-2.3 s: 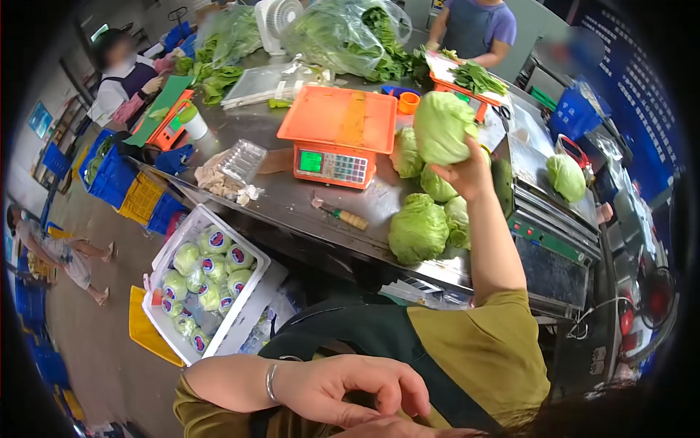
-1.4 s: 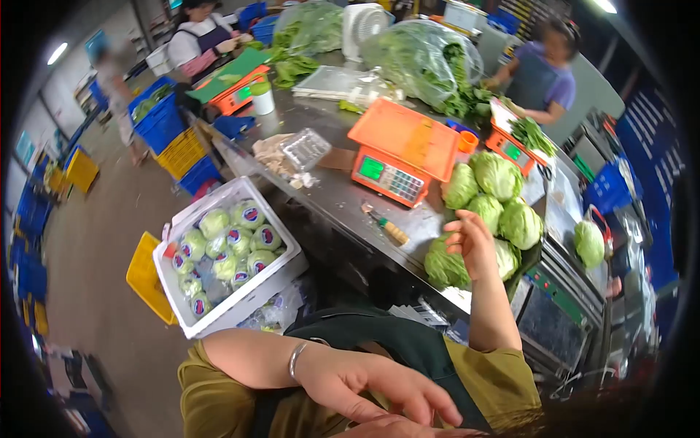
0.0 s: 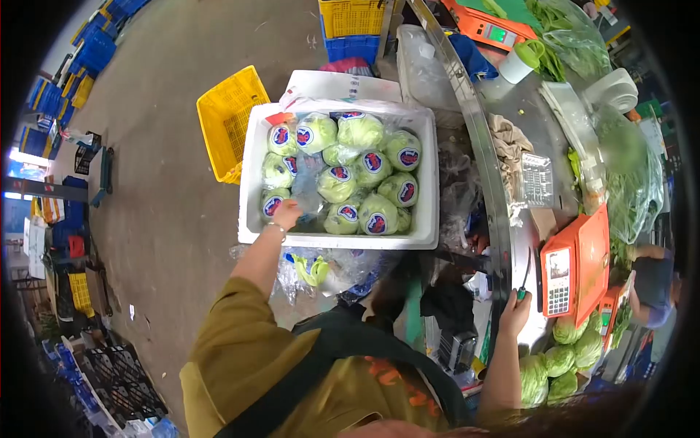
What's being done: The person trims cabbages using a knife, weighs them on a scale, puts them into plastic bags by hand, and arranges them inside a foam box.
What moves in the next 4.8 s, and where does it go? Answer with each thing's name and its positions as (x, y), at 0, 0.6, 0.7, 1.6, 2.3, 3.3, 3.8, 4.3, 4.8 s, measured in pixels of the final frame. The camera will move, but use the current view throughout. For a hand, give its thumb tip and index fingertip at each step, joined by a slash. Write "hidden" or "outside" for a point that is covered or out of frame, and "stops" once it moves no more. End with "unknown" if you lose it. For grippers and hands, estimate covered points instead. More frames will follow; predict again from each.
pale green cabbage: (337, 184) (341, 180) (347, 179) (337, 183) (533, 369) (554, 374) (542, 364) (546, 392) (550, 397)
clear plastic bag with label: (339, 177) (344, 176) (350, 174) (336, 176) (537, 355) (568, 357) (555, 352) (562, 385) (557, 388)
left hand: (301, 210)/(296, 206) (332, 175)/(334, 183) (340, 170)/(344, 179) (316, 195)/(323, 188) (494, 363)/(514, 324) (576, 354)/(579, 353) (522, 339)/(538, 315) (551, 375)/(555, 370) outside
right hand: (514, 292)/(517, 298) (512, 294)/(518, 298) (512, 294)/(518, 296) (515, 292)/(522, 299) (564, 337)/(534, 315) (550, 339)/(558, 323) (561, 351)/(563, 340) (565, 367)/(560, 340) (557, 327)/(545, 313)

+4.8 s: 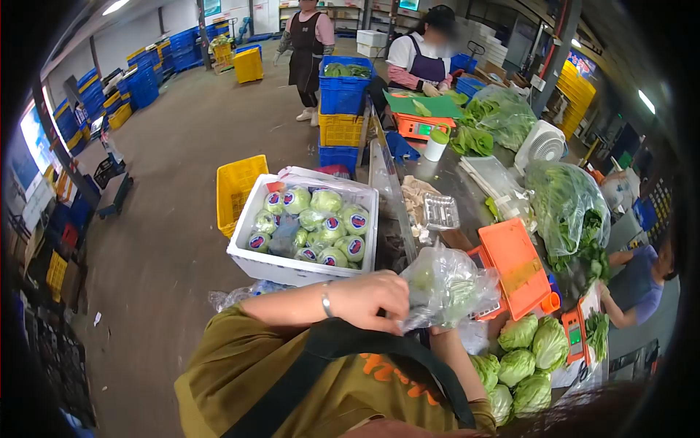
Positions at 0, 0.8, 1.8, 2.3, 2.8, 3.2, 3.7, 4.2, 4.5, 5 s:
pale green cabbage: (446, 293) (397, 304) (357, 325) (309, 326) (270, 329) (247, 327) (290, 296) (298, 305) (321, 306) (321, 325)
clear plastic bag with label: (450, 285) (410, 297) (392, 315) (371, 324) (331, 300) (300, 295) hidden hidden hidden hidden
left hand: (399, 329)/(390, 316) (361, 309)/(369, 288) (323, 323)/(338, 297) (270, 314)/(310, 307) (241, 313)/(261, 313) (219, 315)/(236, 311) (238, 297)/(258, 278) (273, 290)/(290, 285) (268, 308)/(276, 276) (297, 298)/(319, 302)
right hand: (461, 281)/(439, 266) (415, 281)/(389, 276) (383, 299)/(355, 298) (401, 320)/(377, 312) (347, 276)/(342, 273) (321, 281)/(324, 264) (297, 309)/(303, 270) (306, 316)/(316, 285) (350, 281)/(314, 285) (371, 299)/(351, 301)

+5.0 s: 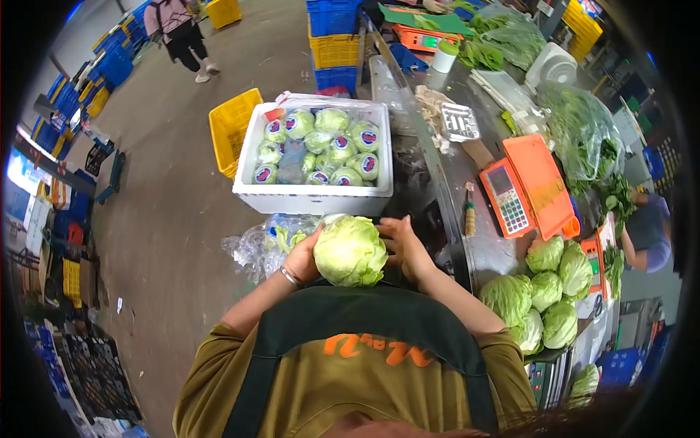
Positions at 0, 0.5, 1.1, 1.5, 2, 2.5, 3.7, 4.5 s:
curved knife with wooden handle: (469, 208) (469, 208) (469, 208) (469, 208) (469, 208) (469, 208) (468, 202) (424, 173)
pale green cabbage: (350, 252) (482, 214) (564, 205) (579, 205) (563, 198) (574, 223) (545, 293) (545, 293)
left hand: (321, 225)/(346, 226) (431, 230)/(441, 210) (424, 264)/(428, 251) (381, 236)/(386, 226) (377, 237)/(380, 224) (381, 233)/(384, 221) (304, 217)/(307, 212) (309, 206)/(312, 197)
right hand: (406, 215)/(381, 220) (518, 224)/(497, 207) (577, 205)/(577, 211) (611, 276)/(631, 272) (562, 199)/(589, 183) (588, 230)/(581, 225) (465, 209)/(473, 207) (420, 171)/(428, 169)

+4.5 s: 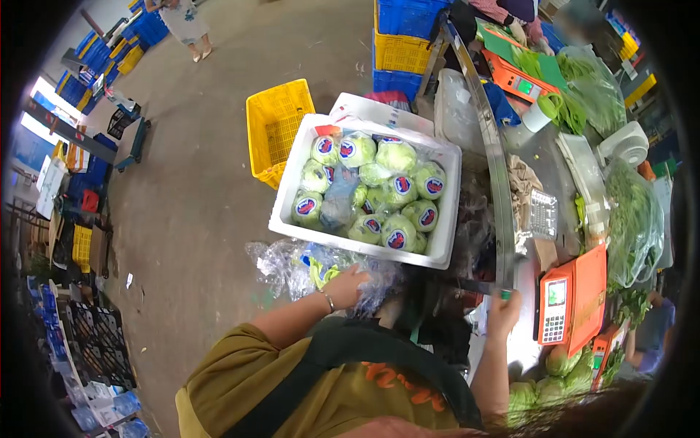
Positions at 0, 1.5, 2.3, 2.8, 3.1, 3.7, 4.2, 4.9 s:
curved knife with wooden handle: (498, 292) hidden (524, 280) (500, 307) (473, 333) hidden hidden hidden
pale green cabbage: (355, 150) (338, 186) (358, 239) (462, 355) (459, 370) (458, 355) (458, 346) (444, 346)
clear plastic bag with label: (352, 149) (337, 182) (360, 231) (458, 360) (451, 372) (455, 330) (460, 341) (461, 342)
left hand: (363, 289)/(368, 276) (346, 168)/(343, 166) (351, 240)/(362, 234) (452, 390)/(451, 389) (460, 409)/(468, 400) (432, 388)/(437, 364) (420, 405)/(420, 405) (461, 389)/(461, 385)
right hand: (496, 293)/(504, 293) (512, 285)/(500, 300) (515, 280)/(513, 284) (478, 317)/(456, 311) (474, 333)/(452, 335) (478, 353)/(458, 348) (489, 342)/(469, 338) (479, 346)/(457, 342)

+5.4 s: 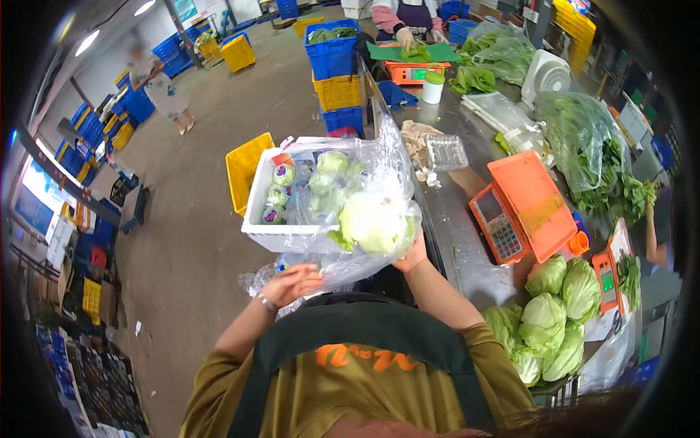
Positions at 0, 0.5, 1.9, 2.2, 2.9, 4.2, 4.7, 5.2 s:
curved knife with wooden handle: hidden hidden (373, 231) (375, 225) (375, 241) (339, 286) (351, 265) (324, 277)
pale green cabbage: (375, 223) (347, 279) (330, 281) (329, 280) (249, 283) (309, 282) (310, 286) (297, 288)
clear plastic bag with label: (366, 235) (340, 248) (342, 254) (346, 244) (323, 254) (308, 248) stops
left hand: (304, 275)/(315, 268) (346, 225)/(357, 213) (303, 257)/(328, 253) (299, 256)/(325, 258) (234, 277)/(240, 260) (293, 257)/(302, 255) (293, 266)/(302, 261) (278, 270)/(287, 264)
right hand: (409, 215)/(383, 206) (364, 249)/(339, 255) (357, 246)/(356, 245) (357, 240)/(362, 238) (371, 231)/(361, 228) (354, 290)/(356, 278) (364, 271)/(369, 262) (336, 280)/(339, 272)

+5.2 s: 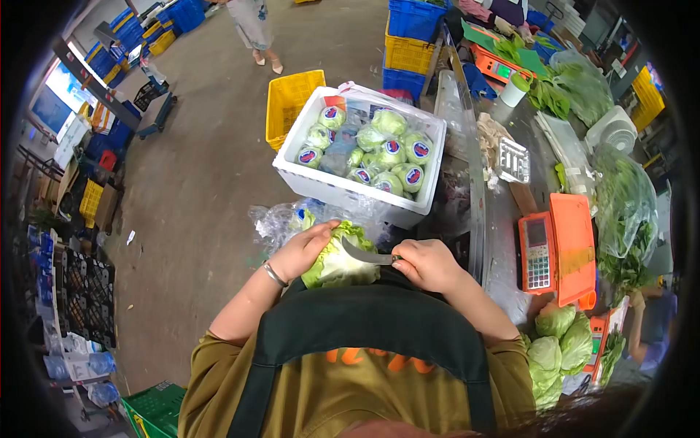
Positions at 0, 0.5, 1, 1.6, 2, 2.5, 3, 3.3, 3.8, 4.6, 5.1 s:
curved knife with wooden handle: (381, 258) (388, 254) (391, 236) (413, 247) (473, 215) (523, 331) outside (514, 428) (517, 422) outside outside
pale green cabbage: (340, 257) (341, 257) (337, 254) (410, 185) (418, 199) (500, 261) (588, 272) (583, 275) (583, 273) (582, 249) (570, 371)
left hand: (329, 234)/(335, 226) (329, 234)/(336, 225) (321, 228)/(332, 223) (318, 196)/(330, 178) (361, 177)/(398, 181) (496, 225)/(507, 239) (596, 271)/(592, 250) (596, 255)/(606, 223) (588, 276)/(608, 238) (596, 253)/(592, 246) (567, 377)/(594, 363)
right hand: (395, 266)/(399, 257) (401, 259)/(402, 253) (380, 253)/(386, 223) (434, 197)/(404, 203) (437, 236)/(468, 190) (497, 322)/(542, 308) (491, 421)/(522, 425) (498, 412)/(529, 414) (501, 408)/(531, 408) (483, 425)/(508, 429) (482, 433)/outside

